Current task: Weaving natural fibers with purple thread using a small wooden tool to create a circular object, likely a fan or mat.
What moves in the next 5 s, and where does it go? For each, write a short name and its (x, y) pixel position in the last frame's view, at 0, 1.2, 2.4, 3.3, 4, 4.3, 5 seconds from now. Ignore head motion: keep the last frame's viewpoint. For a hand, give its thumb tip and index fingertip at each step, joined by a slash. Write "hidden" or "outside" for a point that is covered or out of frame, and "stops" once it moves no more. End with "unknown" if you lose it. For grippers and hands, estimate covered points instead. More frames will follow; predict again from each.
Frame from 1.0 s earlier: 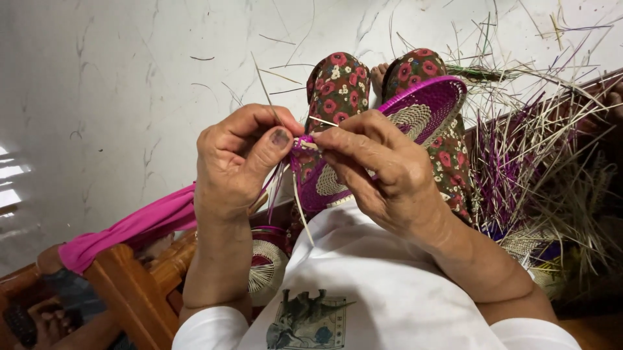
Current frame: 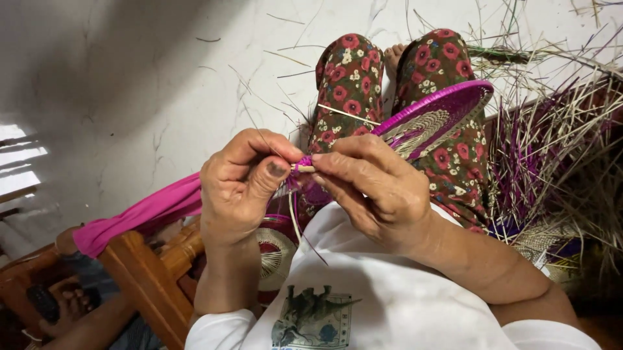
small pointed wooden tool: (311, 169) (308, 170) (308, 168) (306, 170) (330, 177) (328, 180) (329, 173)
left hand: (282, 160)/(293, 154) (289, 166)/(292, 154) (291, 158)/(296, 148) (277, 166)/(285, 157) (277, 173)/(288, 161) (280, 170)/(292, 160) (267, 170)/(289, 154)
right hand: (318, 178)/(320, 157) (330, 182)/(313, 158) (333, 170)/(313, 150) (329, 177)/(309, 155) (322, 175)/(322, 161) (326, 173)/(323, 163) (340, 165)/(333, 156)

